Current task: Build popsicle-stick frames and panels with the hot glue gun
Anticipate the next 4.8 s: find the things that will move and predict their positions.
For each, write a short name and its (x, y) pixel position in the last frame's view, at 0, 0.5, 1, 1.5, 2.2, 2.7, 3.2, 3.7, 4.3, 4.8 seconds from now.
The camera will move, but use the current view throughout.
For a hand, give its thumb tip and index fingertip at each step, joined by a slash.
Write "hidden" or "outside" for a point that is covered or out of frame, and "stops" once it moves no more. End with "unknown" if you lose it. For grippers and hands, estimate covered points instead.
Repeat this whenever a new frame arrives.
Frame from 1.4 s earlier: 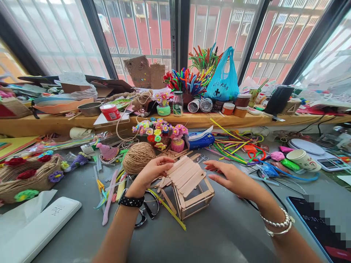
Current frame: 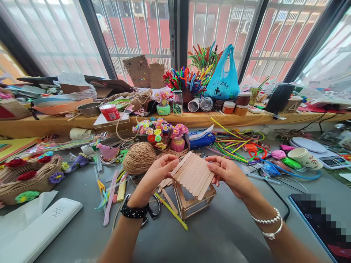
flat popsicle-stick panel: (193, 175) (195, 180) stops
left hand: (182, 162)/(180, 161) (192, 173)/(197, 165) (194, 172)/(197, 162) (198, 175)/(198, 162) (197, 173)/(196, 166) (200, 178)/(198, 165) (200, 177)/(195, 166) (205, 183)/(183, 150) (205, 187)/(187, 152) (205, 188)/(187, 152)

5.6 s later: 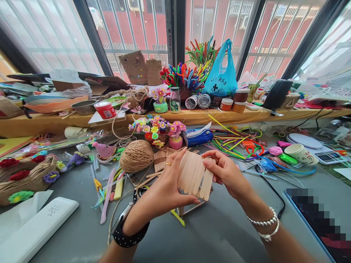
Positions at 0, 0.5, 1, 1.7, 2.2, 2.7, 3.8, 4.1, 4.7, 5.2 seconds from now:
flat popsicle-stick panel: (196, 175) (195, 175) (199, 175) (199, 175) (198, 175) (198, 175) (203, 173) stops
left hand: (200, 201)/(187, 150) (196, 185)/(180, 146) (203, 178)/(201, 163) (203, 176)/(198, 160) (205, 176)/(198, 160) (204, 173)/(197, 160) (210, 200)/(185, 148) (209, 196)/(186, 148) stops

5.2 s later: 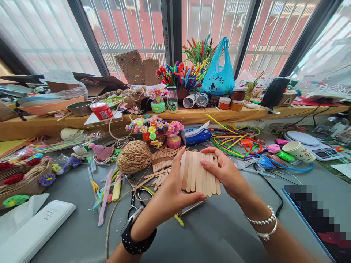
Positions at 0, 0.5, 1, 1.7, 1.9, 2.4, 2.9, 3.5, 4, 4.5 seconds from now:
bunch of loose popsicle sticks: hidden hidden hidden hidden hidden hidden hidden hidden (181, 167) (181, 159)
left hand: (207, 195)/(185, 148) (207, 197)/(185, 149) (204, 188)/(185, 150) (193, 175)/(197, 161) (192, 174)/(197, 162) (204, 201)/(195, 165) (203, 196)/(195, 164) (203, 193)/(195, 165) (191, 172)/(190, 166) (189, 172)/(184, 157)
right hand: (202, 161)/(203, 153) (203, 160)/(203, 153) (203, 160)/(203, 153) (208, 156)/(201, 151) (206, 158)/(202, 151) (206, 154)/(199, 153) (207, 151)/(198, 154) (204, 155)/(198, 155) (200, 160)/(198, 155) (200, 159)/(197, 154)

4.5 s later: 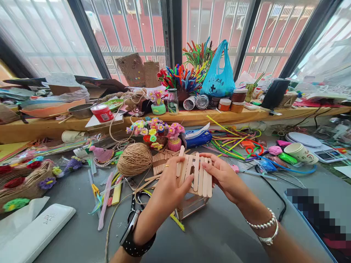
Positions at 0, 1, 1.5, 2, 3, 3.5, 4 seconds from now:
flat popsicle-stick panel: (196, 175) (195, 177) (194, 178) (193, 173) (200, 167) (197, 168) (190, 172)
bunch of loose popsicle sticks: (182, 162) (180, 159) (177, 159) (167, 155) (153, 194) stops
left hand: (190, 175)/(185, 160) (185, 174)/(186, 160) (175, 174)/(182, 157) (166, 162)/(171, 149) (153, 181)/(156, 173) (183, 165)/(180, 160) (177, 165)/(174, 160)
right hand: (201, 162)/(198, 157) (197, 167)/(196, 158) (195, 168)/(195, 160) (199, 164)/(198, 156) (207, 158)/(205, 151) (204, 158)/(203, 153) (205, 158)/(201, 157)

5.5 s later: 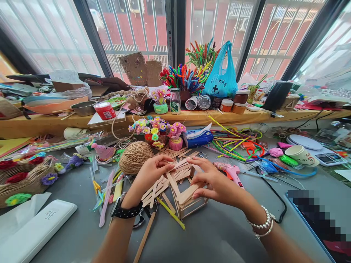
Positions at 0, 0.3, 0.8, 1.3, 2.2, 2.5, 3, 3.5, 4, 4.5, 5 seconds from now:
pink hot glue gun: (231, 172) (231, 172) (231, 172) (232, 172) (231, 169) (235, 165) (235, 165) (234, 164) (233, 164) (233, 165) (236, 165)
right hand: (193, 197)/(192, 189) (194, 198)/(192, 191) (191, 190)/(195, 191) (227, 168)/(235, 176) (232, 173)/(235, 173) (231, 170)/(237, 173) (233, 171)/(236, 175) (233, 171)/(233, 172) (234, 171)/(233, 172) (233, 170)/(233, 173) (233, 172)/(237, 175)

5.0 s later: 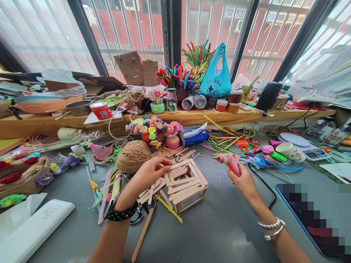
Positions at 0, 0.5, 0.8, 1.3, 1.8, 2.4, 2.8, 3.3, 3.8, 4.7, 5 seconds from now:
pink hot glue gun: (230, 161) (228, 161) (230, 160) (231, 158) (233, 165) (236, 168) (235, 171) (235, 169) (237, 169) (232, 164) (230, 161)
left hand: (172, 167)/(172, 167) (173, 167)/(173, 167) (172, 167)/(173, 167) (173, 167)/(173, 167) (172, 167)/(173, 167) (172, 167)/(173, 167) (172, 167)/(172, 167) (171, 167)/(173, 167) (171, 166)/(173, 167) (171, 166)/(172, 167) (216, 193)/(215, 203)
right hand: (227, 169)/(231, 171) (224, 167)/(229, 173) (224, 166)/(230, 172) (235, 167)/(230, 161) (229, 166)/(225, 165) (228, 169)/(226, 168) (224, 175)/(225, 175) stops

